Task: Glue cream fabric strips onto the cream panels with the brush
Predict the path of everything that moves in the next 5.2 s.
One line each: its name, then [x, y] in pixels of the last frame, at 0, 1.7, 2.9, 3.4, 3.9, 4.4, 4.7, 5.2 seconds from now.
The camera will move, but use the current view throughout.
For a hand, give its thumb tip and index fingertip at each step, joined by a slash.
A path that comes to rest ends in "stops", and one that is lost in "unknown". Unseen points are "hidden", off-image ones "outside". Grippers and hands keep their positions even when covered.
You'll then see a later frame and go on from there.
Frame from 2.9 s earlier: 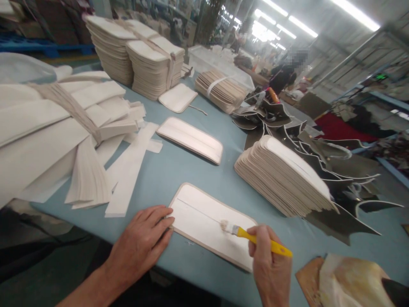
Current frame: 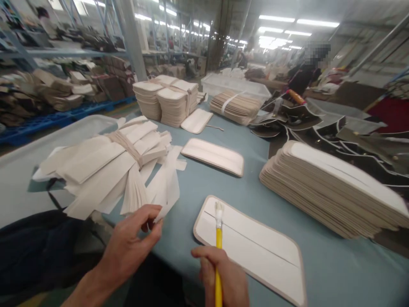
yellow-handled glue brush: hidden [292, 300] [241, 227] [238, 221] [233, 222] [235, 220] [237, 220] [239, 221]
cream fabric strip: [170, 182] [207, 258] [232, 230] [239, 232] [240, 235] [239, 232] stops
left hand: [159, 221]/[162, 221] [210, 273]/[208, 261] [204, 244]/[213, 241] [203, 240]/[211, 237] stops

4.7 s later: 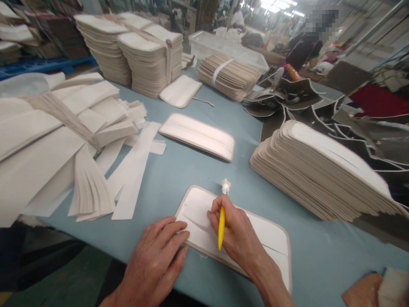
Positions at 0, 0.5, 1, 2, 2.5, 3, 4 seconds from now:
yellow-handled glue brush: [223, 215] [225, 220] [221, 216] [220, 215] [219, 214] [217, 215] [264, 233]
left hand: [181, 242]/[190, 236] [181, 241]/[191, 236] [181, 241]/[190, 237] [174, 237]/[184, 231] [178, 209]/[185, 201] [189, 210]/[194, 210] [189, 211]/[192, 208]
right hand: [212, 213]/[214, 215] [214, 220]/[215, 221] [209, 216]/[212, 217] [211, 215]/[212, 217] [211, 216]/[213, 217] [211, 217]/[210, 215] [251, 228]/[254, 233]

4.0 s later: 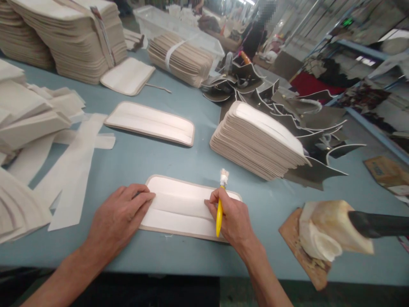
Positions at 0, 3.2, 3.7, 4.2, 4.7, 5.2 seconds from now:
yellow-handled glue brush: [220, 203] [265, 215] [241, 219] [241, 218] [238, 210] [237, 210]
cream fabric strip: [190, 206] [189, 204] [185, 204] [187, 202] [187, 198] [184, 198]
right hand: [210, 202]/[213, 205] [253, 207]/[251, 211] [235, 215]/[231, 218] [236, 216]/[231, 214] [233, 211]/[229, 206] [233, 210]/[228, 207]

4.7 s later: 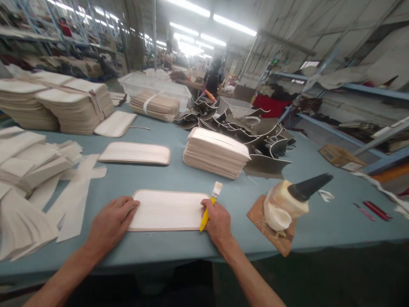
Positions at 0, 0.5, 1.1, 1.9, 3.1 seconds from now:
yellow-handled glue brush: [210, 206] [209, 207] [183, 197] [199, 190] [201, 189]
left hand: [134, 209]/[138, 206] [173, 232]/[174, 206] [180, 243]/[178, 208] [172, 224]/[175, 204] [161, 190]/[158, 178]
right hand: [207, 209]/[203, 205] [206, 208]/[202, 206] [179, 197]/[176, 195] [197, 193]/[193, 188] [198, 195]/[193, 188]

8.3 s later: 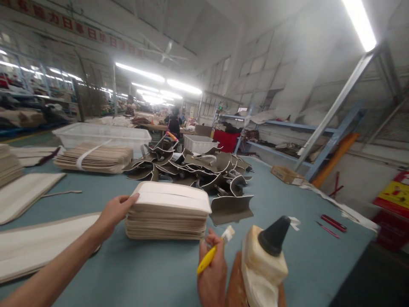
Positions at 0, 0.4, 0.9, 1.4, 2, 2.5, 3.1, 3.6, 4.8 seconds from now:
yellow-handled glue brush: [215, 250] [219, 211] [213, 209] [216, 209] [231, 294] outside outside outside outside
small stack of cream panels: [170, 200] [172, 200] [171, 198] [173, 199] [146, 275] outside outside outside outside
left hand: [138, 195]/[135, 201] [138, 196]/[138, 204] [136, 193]/[137, 197] [142, 200]/[142, 200] outside/[75, 284] outside unknown
right hand: [207, 234]/[209, 233] [210, 199]/[214, 205] [204, 199]/[208, 203] [208, 201]/[213, 203] [213, 274]/[221, 270] outside outside outside outside

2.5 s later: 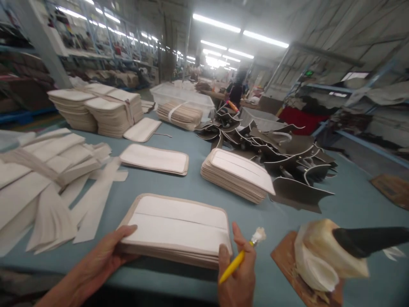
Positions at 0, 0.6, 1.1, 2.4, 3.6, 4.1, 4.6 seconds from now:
yellow-handled glue brush: [242, 256] [238, 253] [205, 235] [168, 219] [217, 238] [156, 217] [149, 206]
small stack of cream panels: [178, 228] [182, 230] [169, 228] stops
left hand: [138, 227]/[139, 225] [134, 251]/[135, 232] [139, 252]/[138, 241] [140, 253]/[139, 240] [135, 247]/[142, 242] [134, 248]/[137, 241] [136, 250]/[138, 241]
right hand: [225, 245]/[231, 241] [216, 250]/[223, 249] [208, 222]/[198, 224] [168, 208]/[165, 223] [212, 224]/[216, 241] [153, 206]/[153, 223] [144, 197]/[141, 214]

